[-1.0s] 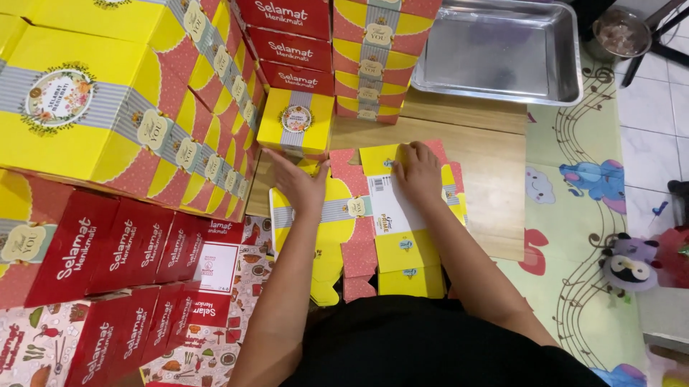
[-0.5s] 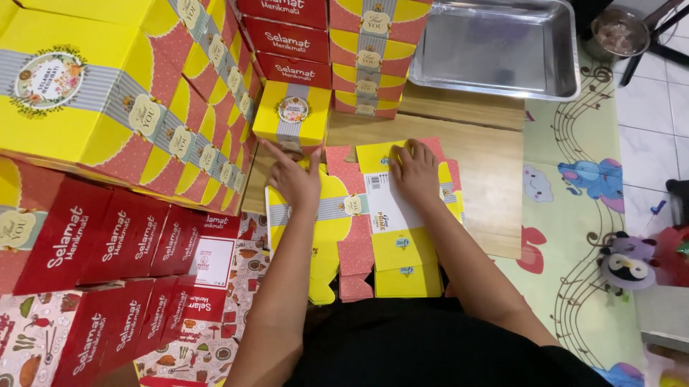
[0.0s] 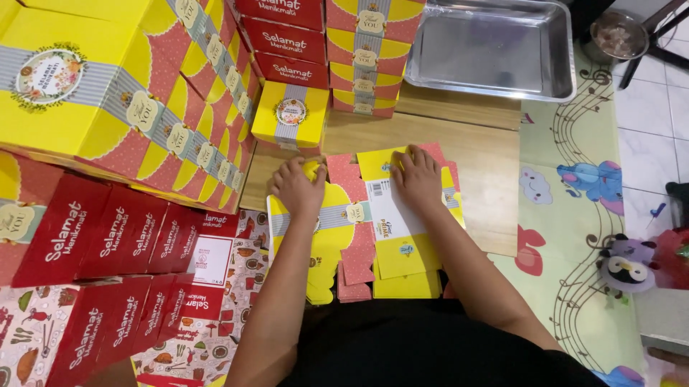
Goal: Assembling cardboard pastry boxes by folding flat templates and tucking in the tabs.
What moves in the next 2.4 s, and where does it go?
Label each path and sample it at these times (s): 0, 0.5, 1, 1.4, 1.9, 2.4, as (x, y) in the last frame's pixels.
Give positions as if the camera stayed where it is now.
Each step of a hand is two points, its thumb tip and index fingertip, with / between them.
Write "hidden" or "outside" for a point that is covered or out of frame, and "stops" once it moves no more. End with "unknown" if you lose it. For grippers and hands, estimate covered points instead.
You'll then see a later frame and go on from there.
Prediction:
flat yellow and pink box template: (368, 213) (379, 218) (381, 217) (383, 217) (408, 223) (389, 203)
left hand: (322, 169)/(301, 162) (312, 205)/(289, 187) (314, 206)/(287, 187) (313, 208)/(284, 189) (277, 217)/(273, 204) (264, 229)/(261, 224)
right hand: (394, 165)/(396, 157) (442, 198)/(461, 175) (456, 205)/(469, 190) (467, 202)/(470, 191) (538, 208)/(549, 201) (509, 218)/(509, 200)

